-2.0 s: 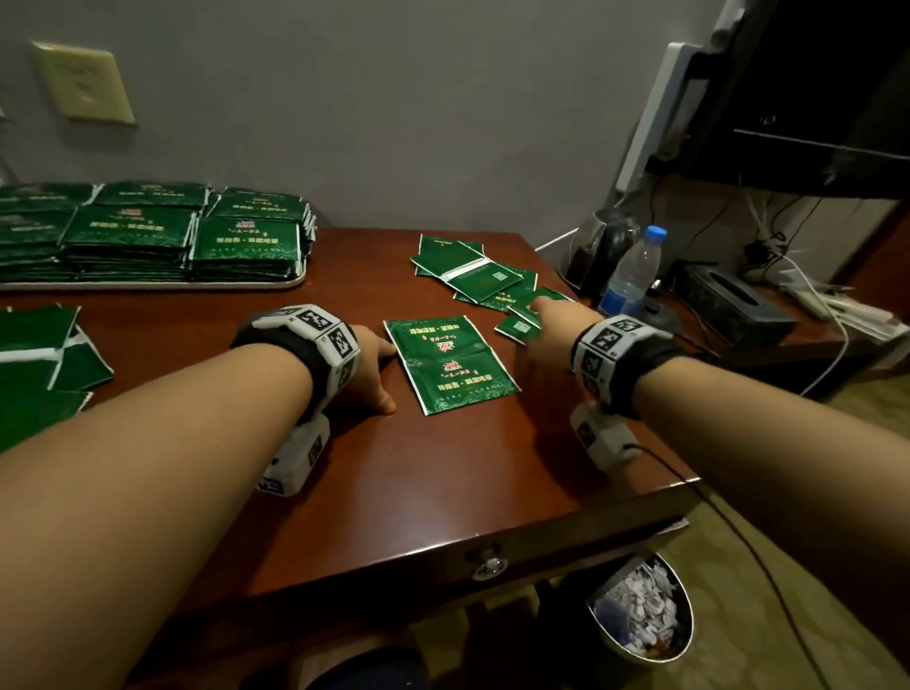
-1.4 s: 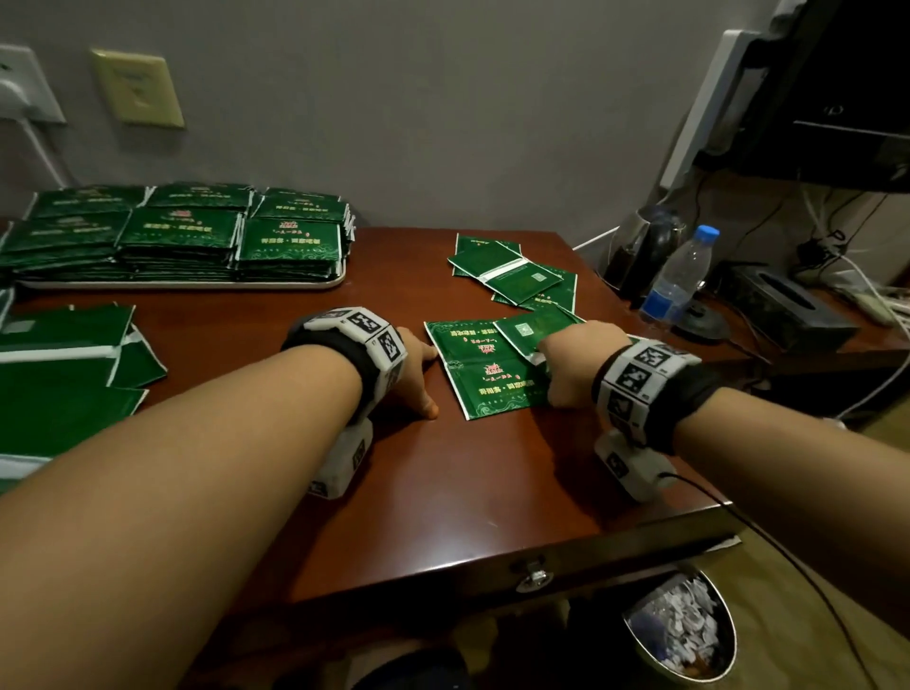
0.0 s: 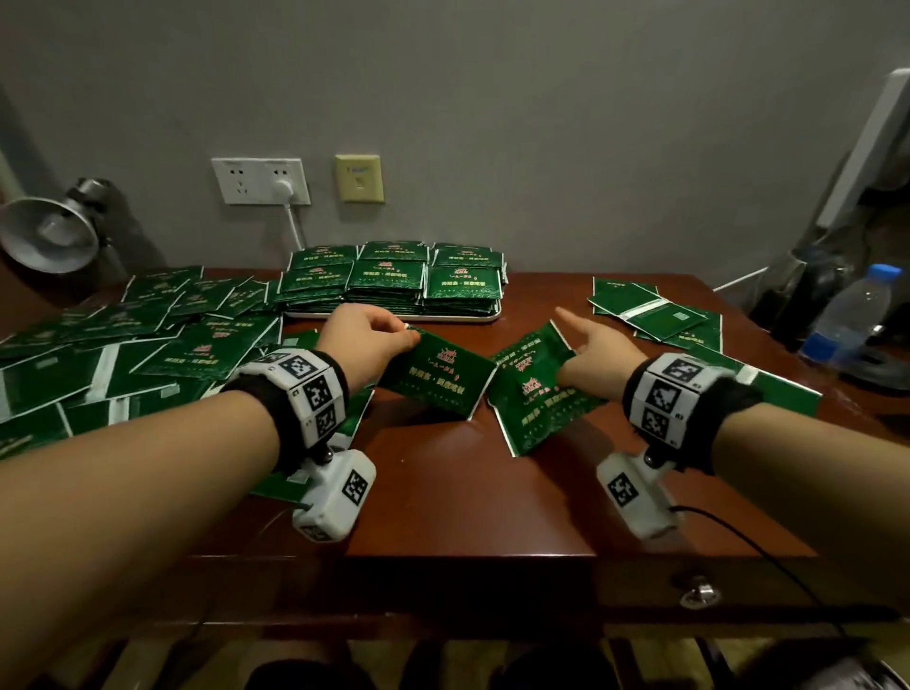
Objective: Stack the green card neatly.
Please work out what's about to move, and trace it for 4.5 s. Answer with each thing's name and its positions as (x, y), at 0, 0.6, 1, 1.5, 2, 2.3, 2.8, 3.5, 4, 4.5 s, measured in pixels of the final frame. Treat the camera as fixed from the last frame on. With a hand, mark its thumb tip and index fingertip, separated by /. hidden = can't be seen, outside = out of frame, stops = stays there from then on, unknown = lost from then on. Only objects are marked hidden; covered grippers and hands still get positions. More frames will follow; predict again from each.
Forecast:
green card packet: (441, 373) (428, 372) (443, 401) (421, 394) (311, 262) (333, 242) (323, 256) stops
green card packet: (540, 387) (535, 378) (521, 414) (509, 410) (391, 302) (359, 273) (299, 275) (315, 280) stops
left hand: (417, 334)/(410, 345) (388, 342)/(369, 324) (455, 437)/(422, 377) (421, 439)/(422, 349) (304, 293)/(299, 239) (325, 264)/(323, 221) (281, 251)/(282, 219) (310, 328)/(272, 281) (286, 295)/(290, 252) (299, 335)/(296, 304)
right hand: (564, 376)/(551, 313) (540, 345)/(561, 348) (511, 450)/(541, 394) (506, 462)/(515, 375) (401, 342)/(397, 292) (369, 305)/(361, 269) (312, 295)/(316, 263) (344, 337)/(353, 304) (358, 331)/(366, 302) (351, 411)/(362, 367)

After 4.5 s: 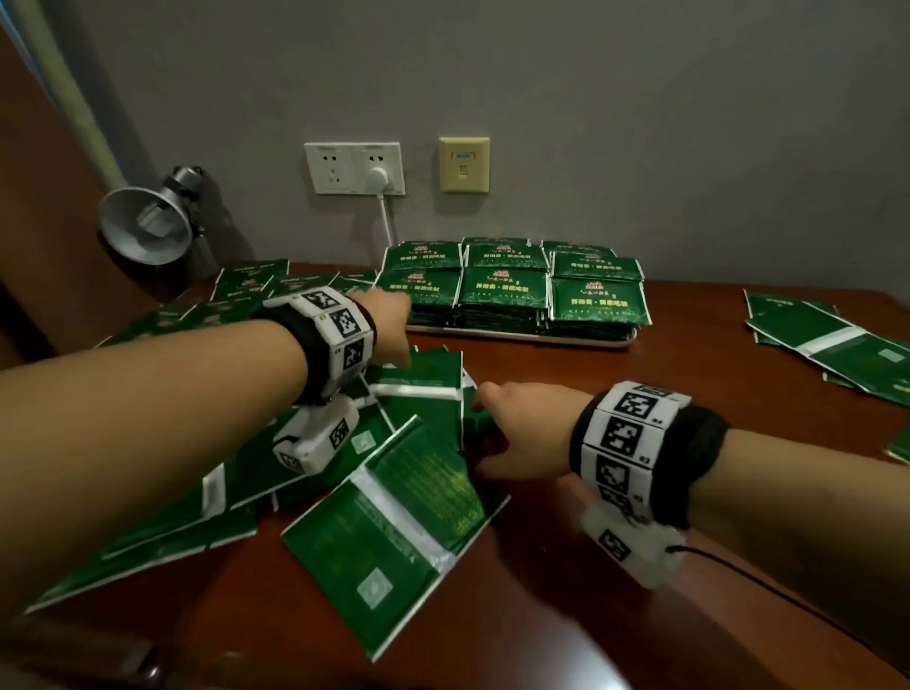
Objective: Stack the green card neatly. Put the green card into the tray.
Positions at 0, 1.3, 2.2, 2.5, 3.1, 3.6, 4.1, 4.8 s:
green card packet: (394, 529) (519, 481) (555, 476) (560, 475) (583, 475) (589, 389) (612, 249) (574, 245)
green card packet: hidden (434, 410) (483, 503) (468, 527) (493, 494) (499, 425) (507, 216) (522, 237)
left hand: (404, 360)/(399, 320) (418, 431)/(415, 430) (509, 450)/(478, 411) (525, 525)/(496, 481) (498, 548)/(478, 460) (488, 492)/(490, 400) (486, 249)/(495, 213) (509, 244)/(522, 213)
right hand: (473, 471)/(480, 409) (543, 545)/(544, 484) (578, 538)/(584, 484) (583, 542)/(590, 464) (608, 569)/(595, 438) (592, 448)/(603, 352) (624, 276)/(634, 233) (581, 252)/(589, 225)

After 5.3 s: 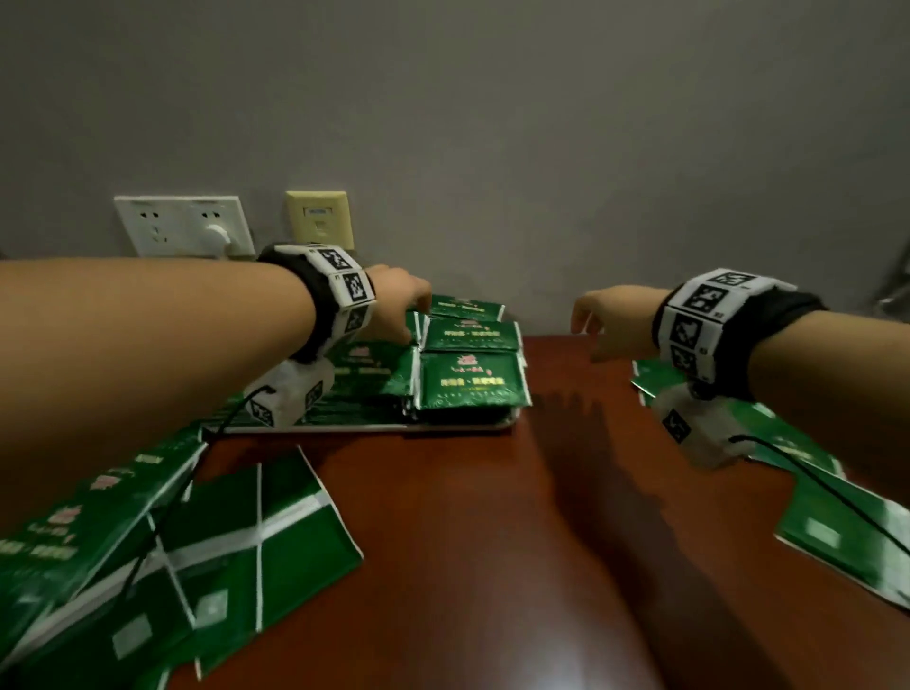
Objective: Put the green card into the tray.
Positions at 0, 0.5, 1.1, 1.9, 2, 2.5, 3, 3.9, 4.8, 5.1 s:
green card packet: (850, 534) (878, 545) (794, 575) (794, 590) (793, 586) (556, 598) (472, 678) (389, 674) (227, 423) (256, 307)
green card packet: (724, 410) (724, 410) (734, 408) (714, 444) (718, 449) (654, 530) (554, 565) (520, 646) (415, 453) (338, 306)
left hand: (410, 336)/(424, 306) (695, 583)/(678, 498) (700, 583)/(686, 492) (735, 581)/(671, 532) (728, 572)/(665, 521) (494, 521)/(508, 523) outside/(422, 611) outside/(347, 606) (224, 459)/(208, 374) (258, 340)/(247, 280)
right hand: (586, 355)/(577, 326) (898, 589)/(909, 536) (770, 486)/(763, 457) (786, 538)/(786, 534) (801, 541)/(782, 525) (715, 523)/(678, 543) (540, 542)/(548, 488) outside/(521, 612) (426, 533)/(417, 457) (341, 356)/(341, 300)

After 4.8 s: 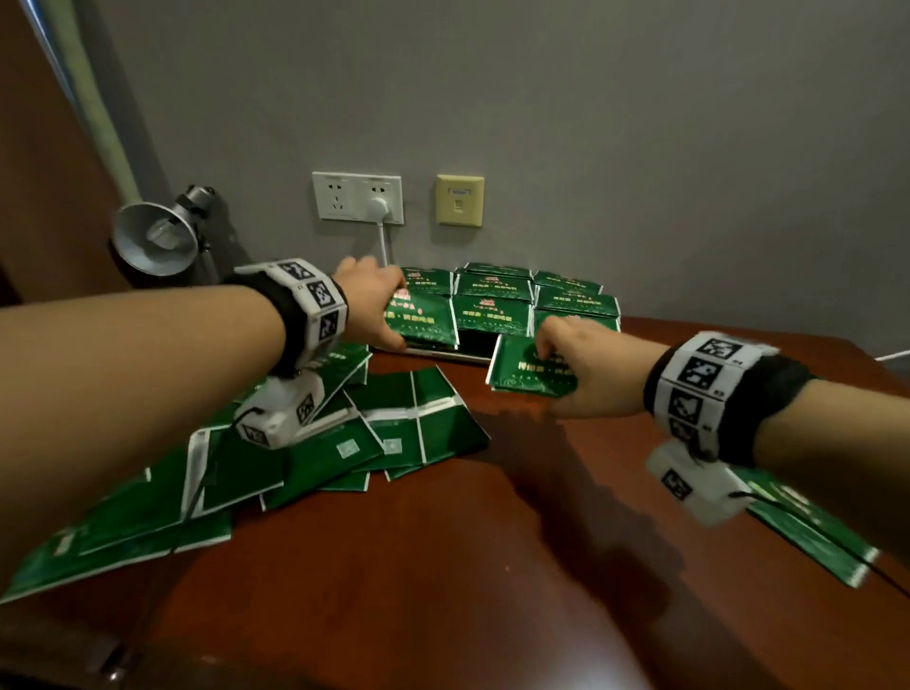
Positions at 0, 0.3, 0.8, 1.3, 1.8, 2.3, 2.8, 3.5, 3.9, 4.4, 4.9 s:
green card packet: (406, 312) (406, 312) (406, 312) (406, 312) (406, 312) (399, 324) (417, 337) (418, 309) (421, 303) (402, 303) (402, 303)
green card packet: (419, 319) (422, 254) (420, 258) hidden hidden hidden hidden hidden hidden hidden hidden
green card packet: (533, 367) (479, 261) (431, 243) (428, 265) (428, 265) (428, 265) (428, 265) (428, 265) (428, 265) (428, 265) hidden
green card packet: (808, 524) (808, 524) hidden hidden hidden hidden hidden hidden hidden (778, 509) (767, 490)
green card packet: (491, 314) (491, 314) (491, 314) (491, 314) (506, 326) (497, 363) (467, 351) (468, 299) (472, 300) (488, 303) (488, 303)
left hand: (408, 346)/(398, 292) (418, 280)/(411, 237) (410, 270)/(396, 229) (388, 269)/(383, 255) (519, 422)/(503, 373) (437, 384)/(448, 338) (397, 363)/(435, 314) (412, 326)/(431, 295) (422, 319)/(439, 283) (610, 423)/(624, 396) (738, 524)/(726, 457)
right hand: (544, 411)/(543, 359) (483, 294)/(488, 253) (438, 263)/(440, 239) (443, 286)/(440, 268) (618, 449)/(642, 411) (554, 398)/(541, 366) (481, 361)/(472, 333) (471, 319)/(490, 309) (480, 331)/(489, 302) (747, 466)/(791, 441) (794, 529)/(807, 469)

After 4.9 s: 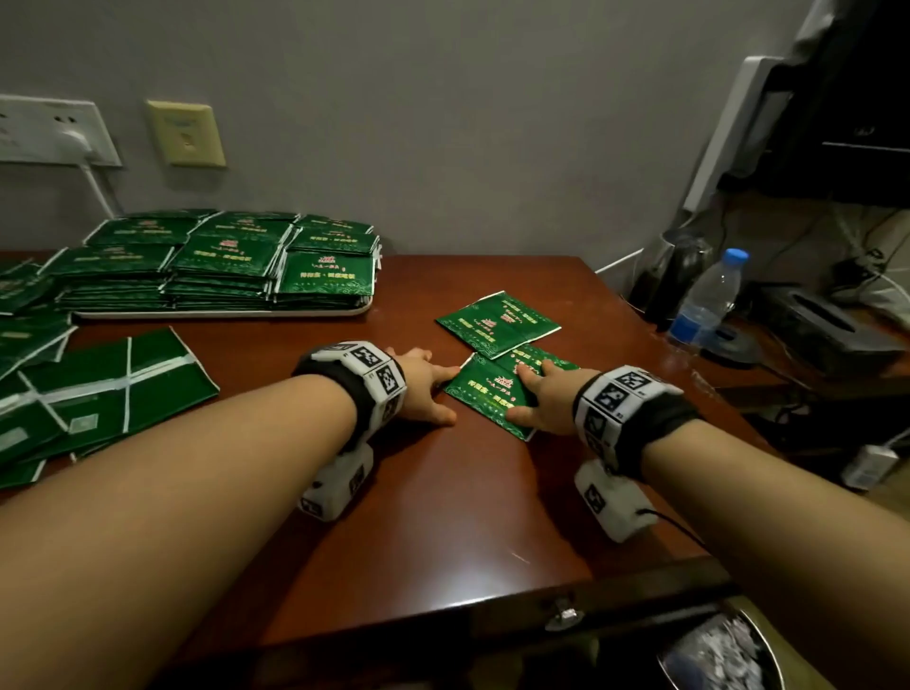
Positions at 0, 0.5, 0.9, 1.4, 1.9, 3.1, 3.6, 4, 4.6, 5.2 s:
green card packet: (509, 387) (501, 388) (477, 372) (414, 386) (402, 391) (320, 390) (337, 386) (336, 388) (285, 348) (289, 219)
green card packet: (498, 323) (498, 323) (498, 323) (480, 321) (463, 334) (431, 365) (434, 366) (414, 376) (381, 343) (349, 193)
left hand: (459, 418)/(459, 365) (456, 420)/(450, 361) (454, 422)/(439, 324) (393, 368)/(385, 364) (380, 373)/(367, 370) (281, 370)/(278, 378) (333, 420)/(321, 359) (327, 419)/(322, 362) (280, 399)/(280, 318) (274, 251)/(275, 203)
right hand: (503, 412)/(520, 362) (495, 415)/(545, 364) (496, 394)/(512, 378) (454, 345)/(487, 317) (463, 366)/(485, 342) (426, 340)/(434, 326) (412, 359)/(444, 340) (394, 413)/(416, 357) (390, 383)/(385, 331) (348, 221)/(350, 182)

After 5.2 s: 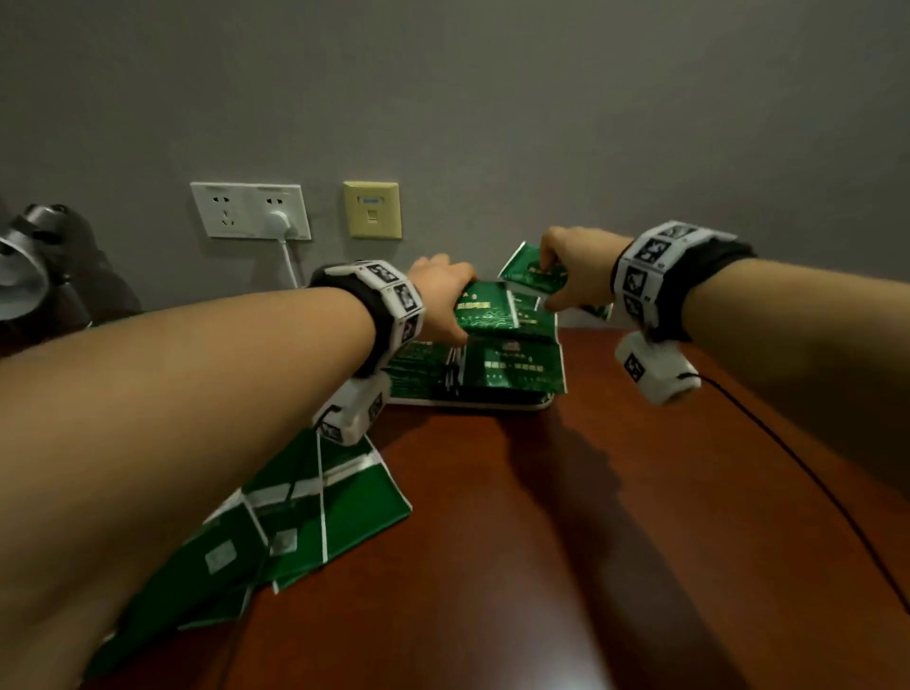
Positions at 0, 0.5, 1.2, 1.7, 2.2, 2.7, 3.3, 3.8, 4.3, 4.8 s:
green card packet: (483, 306) (508, 308) (503, 313) stops
green card packet: (537, 272) (497, 271) (498, 284) (499, 294) stops
green card packet: (363, 491) (363, 491) (363, 491) (363, 491) (356, 492) (415, 506) (513, 580) (553, 610) (538, 610) (519, 662)
green card packet: (294, 505) (294, 505) (294, 505) (294, 505) (278, 506) (334, 516) (439, 595) (339, 639) (410, 625) (410, 613)
left hand: (465, 340)/(465, 286) (499, 328)/(498, 286) (422, 385)/(422, 346) (333, 596)/(323, 505) (314, 576)/(325, 520) (390, 601)/(375, 553) (428, 651)/(460, 613) (318, 570)/(355, 581) (447, 657)/(416, 562) (456, 684)/(404, 580)
right hand: (545, 308)/(546, 264) (502, 290)/(496, 265) (509, 337)/(495, 316) (345, 554)/(343, 503) (338, 571)/(352, 527) (403, 601)/(439, 568) (542, 676)/(540, 644) (575, 590)/(591, 596) (522, 635)/(558, 576) (572, 632)/(553, 583)

